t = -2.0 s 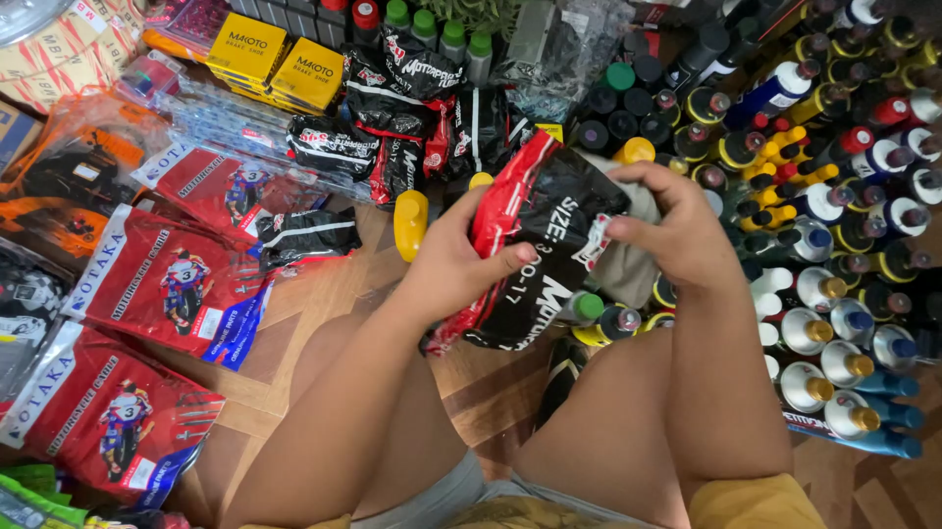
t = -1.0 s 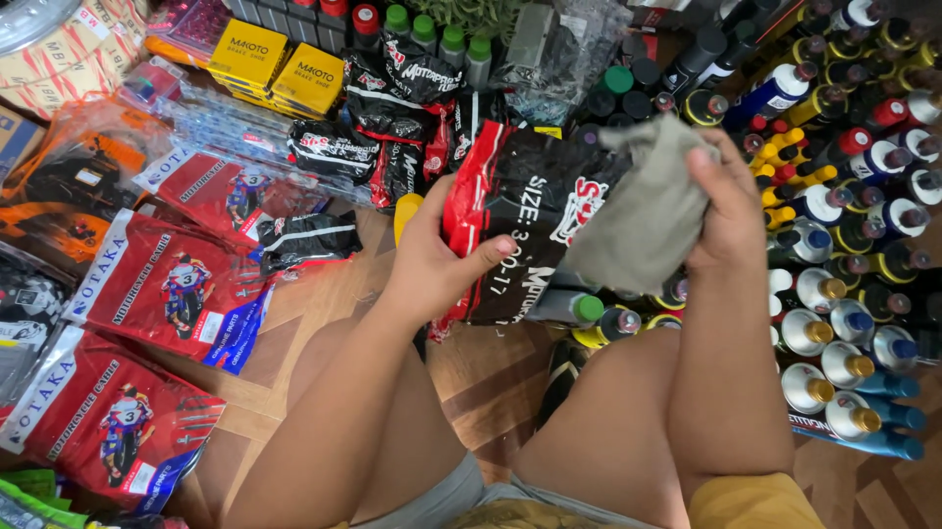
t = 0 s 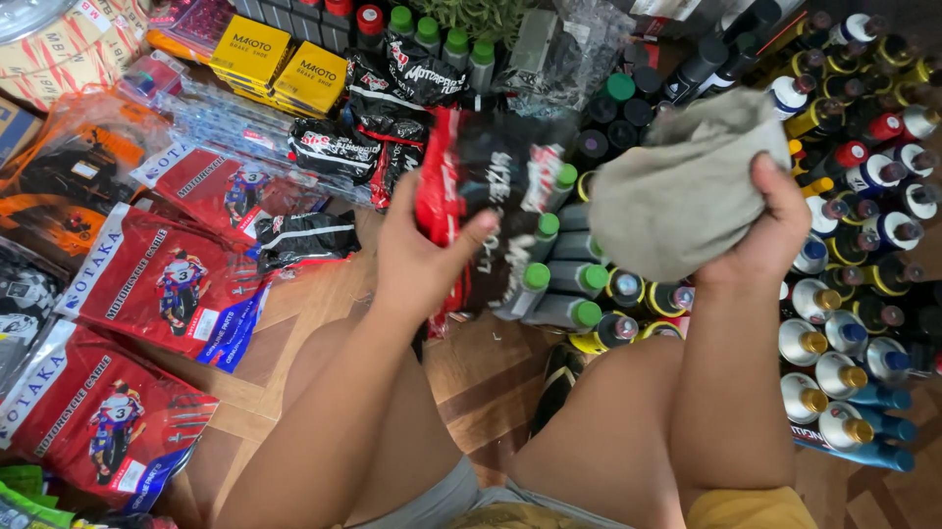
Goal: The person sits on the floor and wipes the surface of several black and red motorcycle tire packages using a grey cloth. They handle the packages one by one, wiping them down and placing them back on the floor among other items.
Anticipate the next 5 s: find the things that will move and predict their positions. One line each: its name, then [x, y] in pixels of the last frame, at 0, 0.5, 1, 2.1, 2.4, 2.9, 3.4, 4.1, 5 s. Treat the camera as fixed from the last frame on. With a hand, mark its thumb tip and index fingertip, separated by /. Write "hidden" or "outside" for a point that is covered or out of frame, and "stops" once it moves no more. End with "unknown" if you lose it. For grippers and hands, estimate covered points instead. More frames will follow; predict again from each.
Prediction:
grey cloth: [684, 184] [577, 251] [483, 309] [498, 308] [498, 312] [500, 299] [513, 281] [502, 253] [483, 271]
black and red tire tube package: [489, 206] [535, 234] [402, 173] [412, 163] [407, 174] [422, 179] [352, 146] [360, 278] [367, 252]
left hand: [494, 222]/[449, 173] [543, 265]/[503, 193] [366, 146]/[363, 129] [355, 161]/[385, 141] [343, 168]/[374, 142] [415, 151]/[404, 145] [350, 135]/[321, 122] [354, 295]/[355, 306] [316, 233]/[309, 204]
right hand: [764, 164]/[742, 118] [606, 193]/[615, 157] [472, 271]/[502, 192] [490, 244]/[485, 224] [485, 249]/[481, 223] [563, 195]/[507, 186] [532, 215]/[523, 193] [526, 233]/[512, 203] [498, 280]/[481, 211]

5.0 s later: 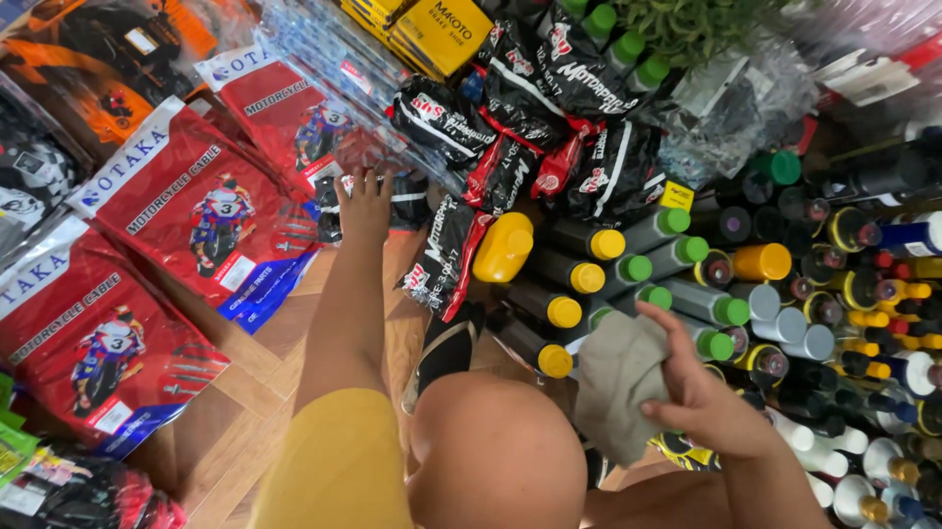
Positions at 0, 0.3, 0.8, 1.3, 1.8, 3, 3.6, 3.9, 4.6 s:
grey cloth: [621, 385] [620, 402] [739, 371] outside [881, 517] outside [757, 478] outside outside
black and red tire tube package: [375, 204] [375, 222] [448, 263] hidden outside outside outside outside outside
left hand: [383, 202]/[387, 168] [395, 249]/[361, 196] [366, 223]/[416, 193] [747, 315]/[817, 291] [642, 279]/[699, 276] outside outside/[770, 391] [741, 441]/[711, 326] [663, 326]/[705, 296]
right hand: [644, 411]/[637, 302] [633, 407]/[628, 318] [734, 408]/[785, 346] outside outside/[852, 517] [915, 462]/outside [743, 464]/[777, 416] outside/[831, 523] outside/[763, 371]

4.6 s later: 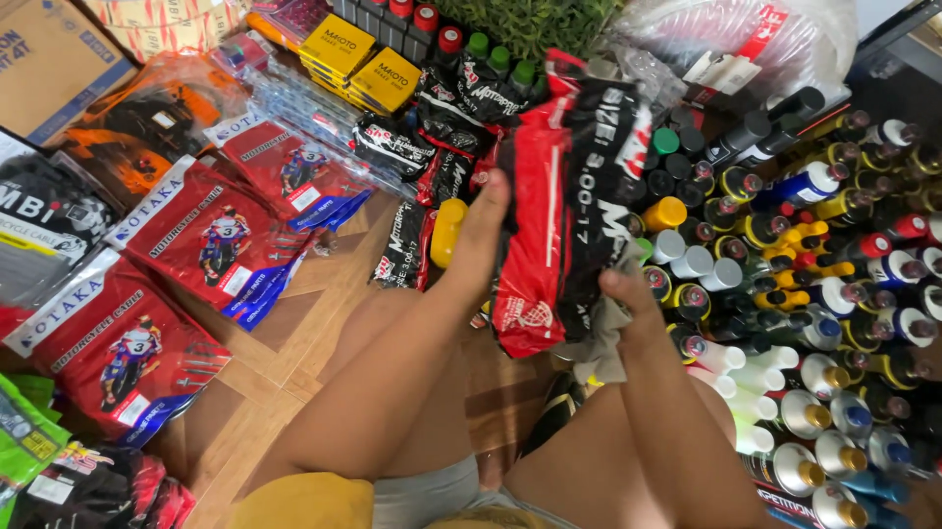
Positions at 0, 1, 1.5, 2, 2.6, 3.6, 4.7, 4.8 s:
grey cloth: [606, 335] [627, 244] [598, 259] [605, 254] [542, 301] [665, 286] [703, 297] [689, 300]
black and red tire tube package: [567, 206] [537, 290] [535, 265] [563, 373] [492, 182] [572, 169] [644, 260] [646, 235]
left hand: [488, 174]/[538, 177] [560, 216]/[541, 207] [486, 182]/[512, 186] [610, 314]/[604, 299] [393, 173]/[448, 141] [459, 161]/[521, 163] [621, 304]/[611, 212] [615, 283]/[619, 182]
right hand: [615, 273]/[580, 215] [589, 266]/[605, 235] [601, 252]/[602, 223] [607, 269]/[606, 237] [493, 336]/[571, 241] [716, 228]/[699, 213] [744, 241]/[729, 217] [746, 246]/[744, 216]

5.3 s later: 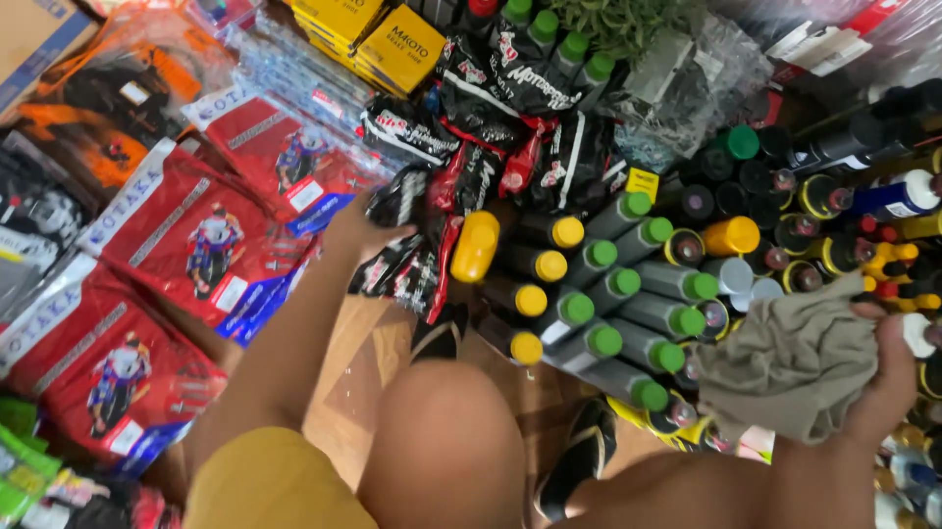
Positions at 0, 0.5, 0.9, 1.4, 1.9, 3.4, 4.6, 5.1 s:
grey cloth: [787, 364] [733, 338] [729, 336] [725, 331] [729, 322] [896, 368] [896, 363] [923, 389]
black and red tire tube package: [395, 213] [388, 206] [371, 204] stops
black and red tire tube package: [408, 132] [408, 132] [408, 132] [430, 138] [432, 67] outside outside outside
left hand: [416, 234]/[376, 187] [401, 212]/[367, 190] [420, 176]/[398, 111] [423, 140]/[427, 112] [411, 119]/[392, 83] [644, 427]/[766, 358] [713, 403]/[714, 307] [662, 383]/[743, 310]
right hand: [905, 335]/[864, 327] [813, 300]/[779, 297] [807, 288]/[772, 283] [800, 284]/[765, 281] [802, 268]/[758, 259] outside [846, 332]/outside [849, 388]/outside

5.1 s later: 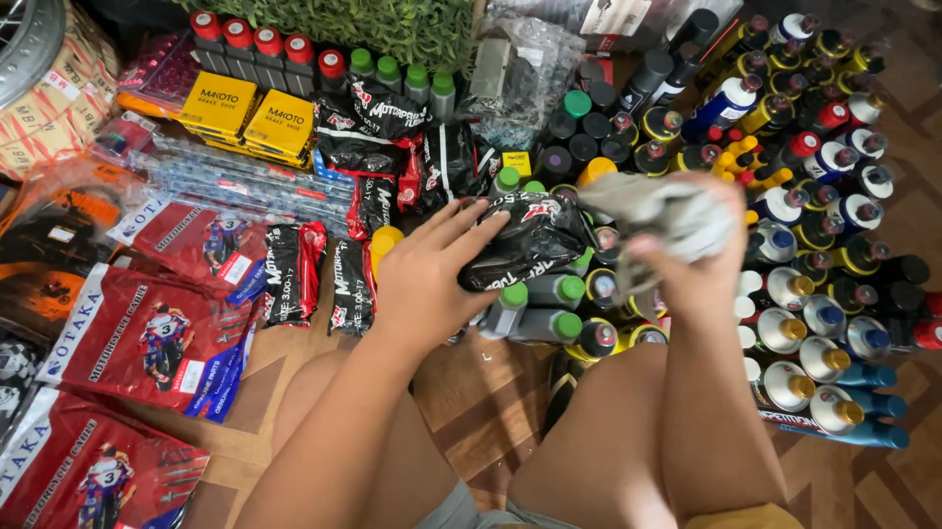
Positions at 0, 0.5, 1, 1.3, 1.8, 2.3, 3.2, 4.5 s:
grey cloth: [670, 223] [699, 223] [612, 286] [630, 286] [611, 239] [633, 264] [685, 241] [577, 260]
black and red tire tube package: [525, 242] [523, 249] [529, 264] [530, 267] [534, 280] [549, 304] [491, 250] [500, 179]
left hand: [500, 293]/[504, 210] [486, 299]/[506, 220] [494, 305]/[525, 242] [482, 299]/[514, 229] [485, 313]/[516, 242] [490, 333]/[531, 265] [474, 305]/[474, 232] [494, 224]/[479, 200]
right hand: [630, 244]/[681, 192] [672, 227]/[720, 183] [592, 317]/[580, 262] [606, 298]/[609, 259] [614, 276]/[625, 191] [606, 304]/[625, 231] [711, 205]/[712, 197] [552, 272]/[558, 239]

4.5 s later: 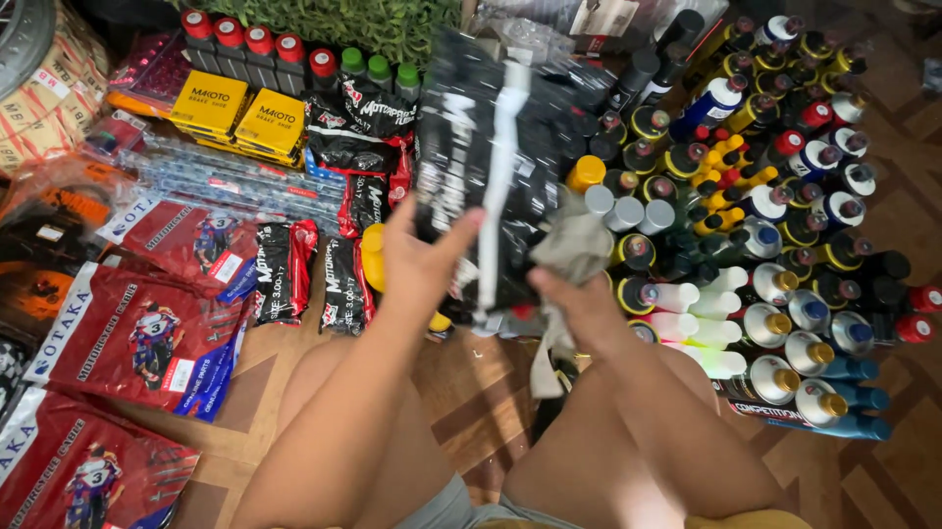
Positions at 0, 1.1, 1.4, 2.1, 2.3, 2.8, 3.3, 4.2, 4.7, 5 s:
grey cloth: [571, 257] [588, 242] [582, 241] [689, 213] [608, 240] [534, 278] [555, 272] [555, 264] [560, 257] [518, 286]
black and red tire tube package: [493, 176] [472, 203] [522, 270] [526, 254] [505, 224] [384, 176] [462, 181] [504, 224] [455, 204] [417, 187]
left hand: [487, 222]/[472, 197] [436, 198]/[454, 179] [545, 284]/[518, 268] [525, 270]/[486, 271] [476, 210]/[484, 196] [315, 176]/[357, 143] [393, 189]/[428, 163] [497, 231]/[503, 229] [407, 186]/[433, 177] [389, 205]/[403, 184]
right hand: [545, 269]/[552, 236] [562, 281]/[649, 218] [568, 268]/[580, 200] [677, 192]/[702, 177] [594, 259]/[603, 235] [535, 307]/[526, 249] [537, 247]/[540, 215] [532, 275]/[576, 207] [552, 257]/[552, 216] [548, 232]/[508, 233]

